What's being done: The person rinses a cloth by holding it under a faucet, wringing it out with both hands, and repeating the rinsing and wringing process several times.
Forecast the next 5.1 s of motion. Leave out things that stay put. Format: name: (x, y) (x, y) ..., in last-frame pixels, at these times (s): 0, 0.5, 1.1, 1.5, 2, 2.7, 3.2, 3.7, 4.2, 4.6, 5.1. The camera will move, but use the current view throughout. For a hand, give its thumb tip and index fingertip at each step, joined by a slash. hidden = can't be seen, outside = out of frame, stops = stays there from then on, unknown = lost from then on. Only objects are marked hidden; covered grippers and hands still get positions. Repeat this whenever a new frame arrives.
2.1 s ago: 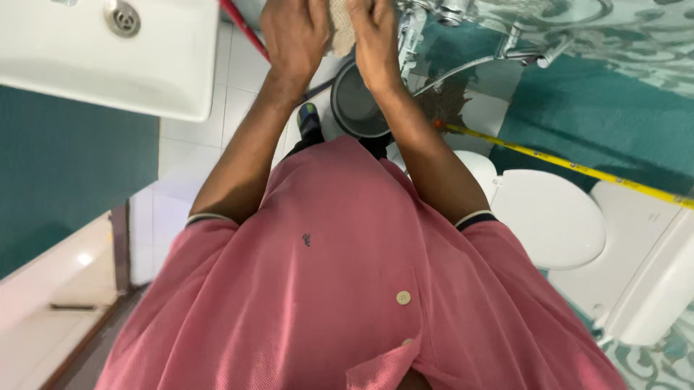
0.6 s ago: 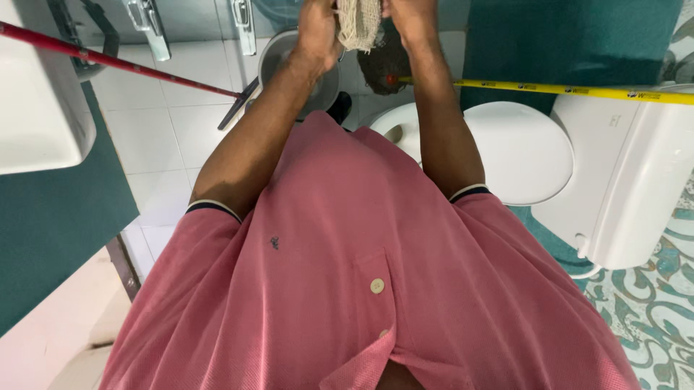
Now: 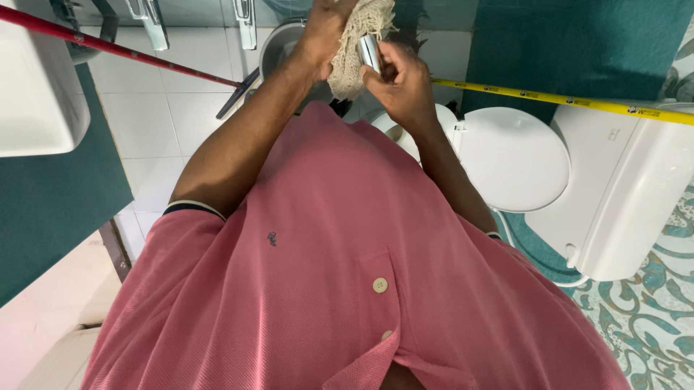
beige woven cloth: (354, 46) (367, 44) (372, 46) (337, 55) (344, 67) (359, 59) (321, 54) (318, 15) (294, 5) outside (292, 10)
chrome handheld shower head: (370, 52) (390, 21) (394, 22) hidden hidden outside outside outside outside hidden hidden
left hand: outside/(371, 8) (379, 73)/(375, 26) (385, 57)/(379, 9) (346, 69)/(342, 45) (351, 80)/(348, 56) (370, 70)/(361, 41) (315, 54)/(302, 27) (260, 6)/outside outside outside outside
right hand: (366, 67)/(371, 56) (394, 35)/(394, 18) (399, 25)/(396, 21) (441, 3)/(440, 17) outside outside (343, 41)/(338, 52) outside outside/(342, 23) (326, 8)/(320, 22) (322, 12)/(307, 12)

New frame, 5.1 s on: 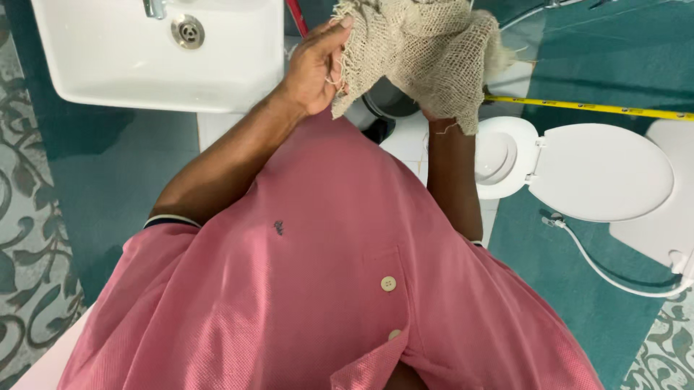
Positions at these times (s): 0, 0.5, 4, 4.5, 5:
beige woven cloth: (418, 52) (451, 53) hidden hidden (403, 38)
left hand: (340, 21)/(341, 39) (367, 71)/(357, 26) unknown
right hand: (448, 52)/(427, 52) (498, 9)/(461, 0) unknown

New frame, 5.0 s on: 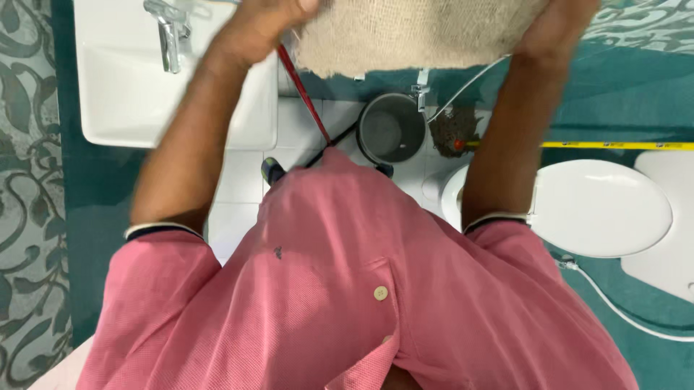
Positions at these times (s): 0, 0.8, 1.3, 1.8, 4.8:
beige woven cloth: (407, 35) (350, 66) (371, 20) (354, 31) (399, 8)
left hand: (316, 4)/outside (304, 43)/(293, 23) (300, 7)/outside outside (385, 42)/(383, 16)
right hand: (484, 14)/outside (404, 61)/(406, 51) outside outside outside

